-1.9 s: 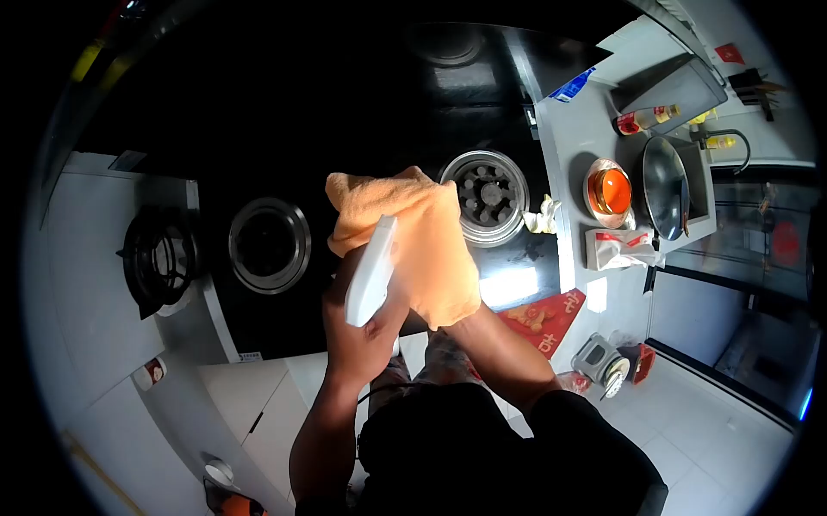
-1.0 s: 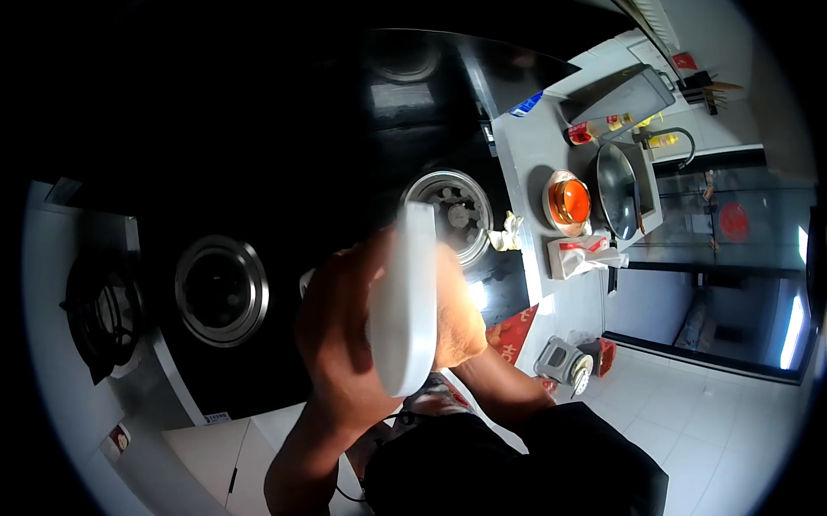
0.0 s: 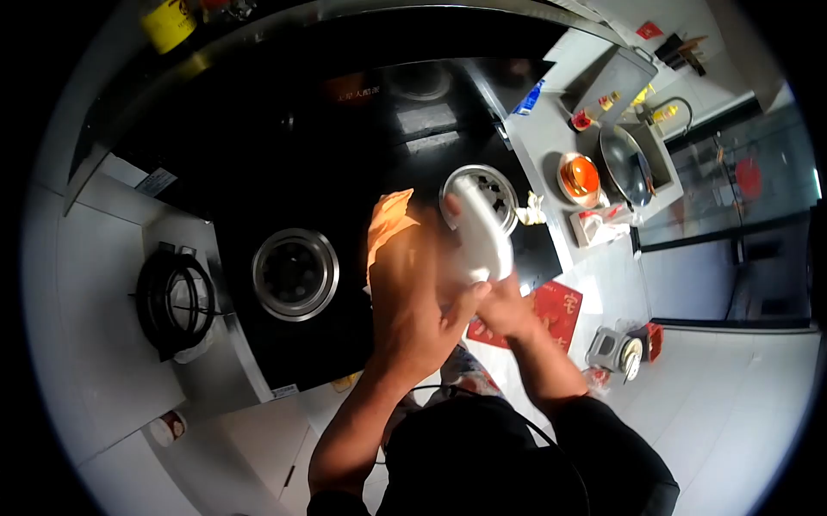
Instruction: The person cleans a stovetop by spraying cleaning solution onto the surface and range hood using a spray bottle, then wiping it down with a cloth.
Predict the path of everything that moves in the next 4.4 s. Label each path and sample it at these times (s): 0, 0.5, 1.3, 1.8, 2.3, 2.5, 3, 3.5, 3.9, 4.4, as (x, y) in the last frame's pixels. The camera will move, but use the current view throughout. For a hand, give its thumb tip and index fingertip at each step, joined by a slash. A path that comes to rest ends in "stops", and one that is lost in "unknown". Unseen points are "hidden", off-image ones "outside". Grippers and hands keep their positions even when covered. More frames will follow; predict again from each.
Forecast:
white spray bottle: (474, 245) (464, 357) (531, 315) (529, 253) (536, 252) (558, 249) (558, 259) (506, 244) (548, 268) (548, 284)
left hand: (471, 285)/(426, 220) (412, 385)/(389, 334) (277, 394)/(265, 378) (246, 416)/(239, 416) (474, 309)/(463, 270) (497, 306)/(479, 265) (506, 318)/(479, 280) (495, 309)/(467, 286) (511, 321)/(483, 288) (500, 335)/(468, 299)
right hand: (446, 286)/(458, 210) (547, 351)/(517, 247) (560, 259)/(561, 231) (607, 181)/(580, 153) (612, 155)/(550, 137) (662, 163)/(583, 101) (633, 159)/(594, 148) (635, 148)/(597, 121) (614, 186)/(593, 168) (628, 218)/(618, 182)

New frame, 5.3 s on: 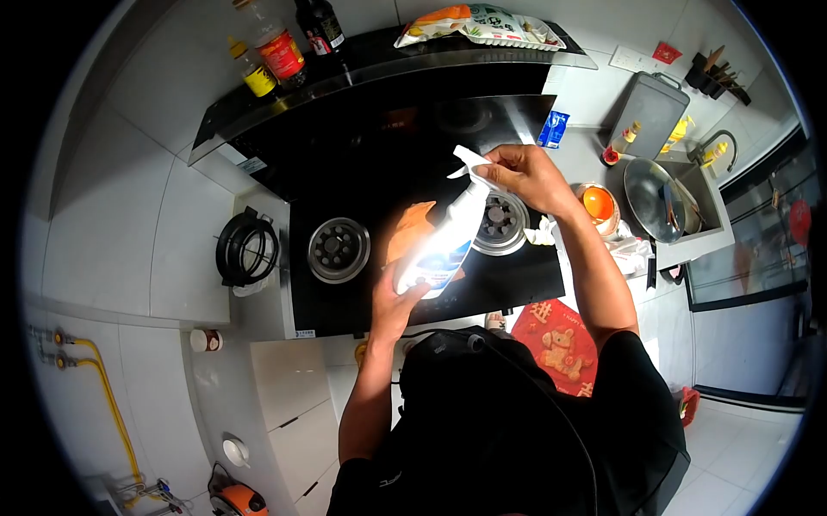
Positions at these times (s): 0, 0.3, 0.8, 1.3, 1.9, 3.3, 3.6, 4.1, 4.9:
white spray bottle: (447, 240) (453, 235) (470, 216) (532, 193) (500, 173) (484, 124) (455, 104) (507, 93) (447, 106)
left hand: (428, 285)/(414, 260) (431, 280)/(422, 254) (446, 275)/(440, 235) (338, 335)/(343, 330) (276, 328)/(264, 334) (273, 334)/(265, 341) (282, 335)/(269, 332) (279, 335)/(267, 335) (261, 338)/(259, 348)
right hand: (480, 171)/(482, 173) (482, 188)/(458, 167) (475, 194)/(463, 154) (540, 159)/(550, 145) (501, 166)/(511, 144) (472, 125)/(472, 101) (455, 103)/(445, 80) (495, 93)/(502, 77) (440, 101)/(437, 85)

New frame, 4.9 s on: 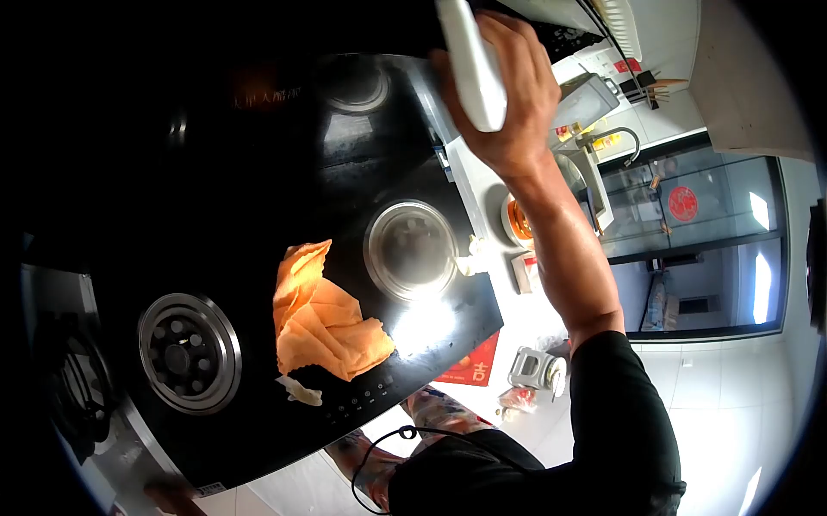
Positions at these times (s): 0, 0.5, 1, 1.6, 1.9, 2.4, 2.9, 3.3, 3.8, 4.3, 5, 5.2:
white spray bottle: (476, 75) (545, 97) (560, 94) (565, 79) (559, 122) (310, 165) (150, 272) (132, 77) (265, 17) (170, 152) (373, 39) (215, 128)
right hand: (451, 58)/(479, 22) (501, 87)/(535, 65) (533, 80)/(558, 69) (539, 65)/(559, 60) (539, 85)/(552, 70) (291, 60)/(323, 10) (103, 220)/(89, 152) unknown

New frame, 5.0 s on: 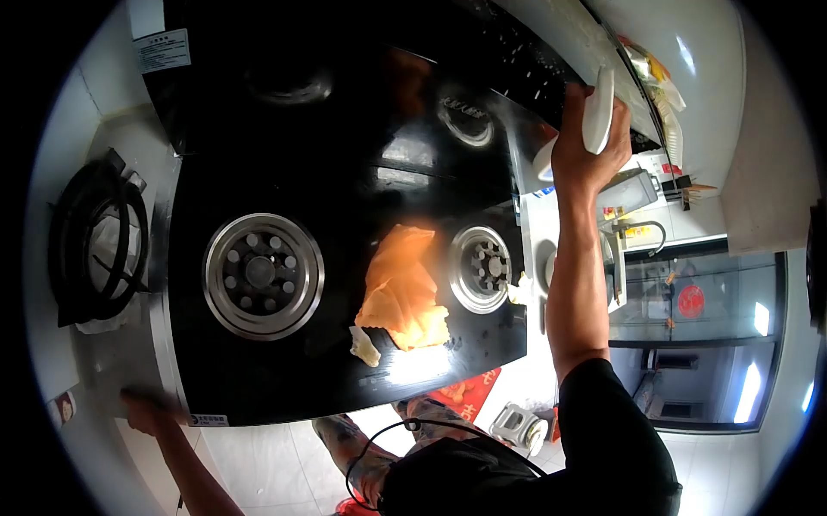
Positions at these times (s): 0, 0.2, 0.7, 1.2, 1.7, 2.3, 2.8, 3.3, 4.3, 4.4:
white spray bottle: (584, 126) (529, 124) outside (440, 30) outside (363, 12) (486, 48) (382, 121) (348, 113) (439, 140)
right hand: (561, 93)/(585, 92) (496, 99)/(520, 77) (220, 8)/outside outside (204, 9)/outside (260, 5)/outside (437, 31)/(472, 21) (324, 81)/(349, 54) (343, 4)/(343, 16) (435, 41)/(433, 48)

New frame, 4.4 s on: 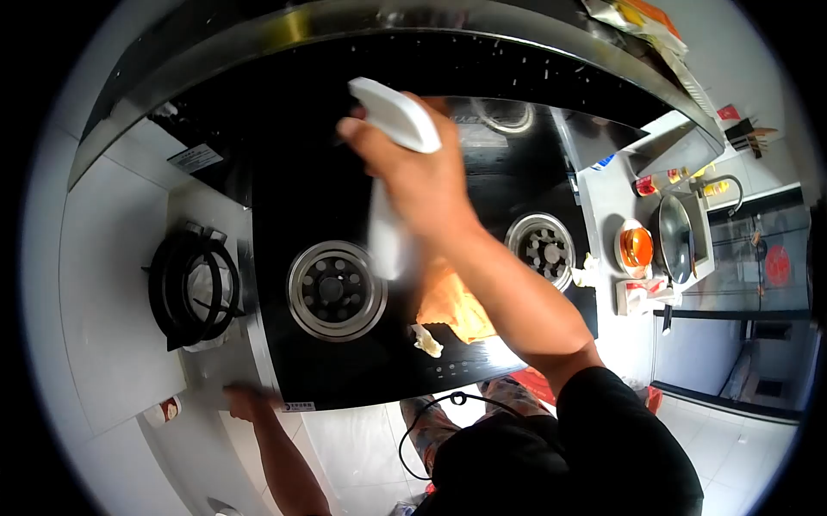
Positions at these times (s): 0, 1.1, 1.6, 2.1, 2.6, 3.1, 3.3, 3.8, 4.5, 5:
white spray bottle: (388, 200) (464, 161) (531, 184) (639, 246) (638, 222) (657, 260) (659, 250) (678, 216) (683, 188) (687, 194)
left hand: (223, 386)/(240, 399) (222, 385)/(237, 400) (225, 386)/(242, 401) (223, 388)/(241, 399) (359, 462)/(359, 460) (385, 458)/(388, 452) (391, 454)/(391, 449) (412, 473)/(412, 468) (408, 484)/(407, 483) (408, 481)/(408, 480)
right hand: (351, 125)/(362, 121) (399, 104)/(414, 97) (494, 116)/(504, 116) (664, 189)/(660, 183) (653, 161)/(649, 163) (678, 219)/(673, 213) (683, 209)/(679, 205) (701, 178)/(696, 177) (702, 161)/(696, 158) (706, 167)/(703, 167)

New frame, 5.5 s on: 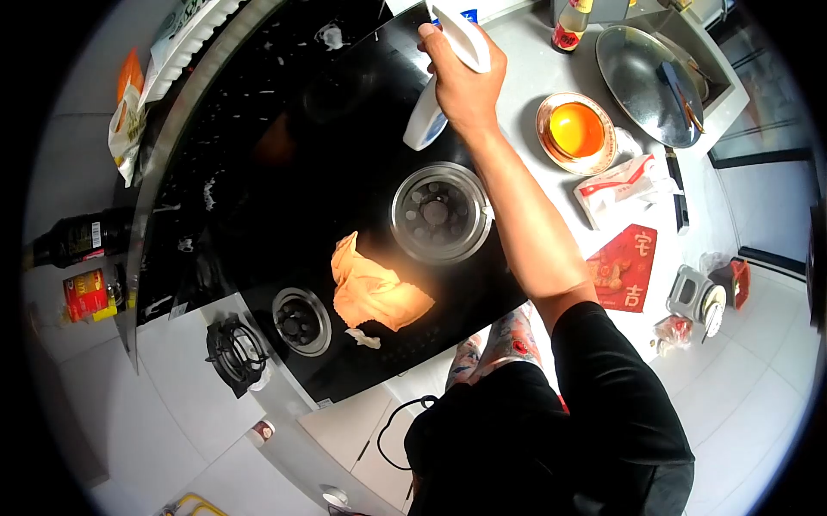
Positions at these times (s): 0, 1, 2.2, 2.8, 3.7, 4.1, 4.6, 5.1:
white spray bottle: (437, 97) (201, 362) (194, 344) (287, 344) (387, 260) (406, 236) (386, 243) (247, 345)
left hand: (419, 440)/(422, 440) (447, 452)/(454, 452) (418, 454)/(425, 448) (392, 448)/(402, 446) (413, 438)/(410, 432) (412, 433)/(411, 427) (430, 439)/(431, 435) (420, 450)/(423, 446)
right hand: (421, 35)/(432, 36) (200, 366)/(181, 362) (186, 355)/(177, 344) (270, 340)/(255, 328) (341, 217)/(358, 200) (361, 191)/(383, 178) (352, 194)/(373, 185) (231, 349)/(222, 338)

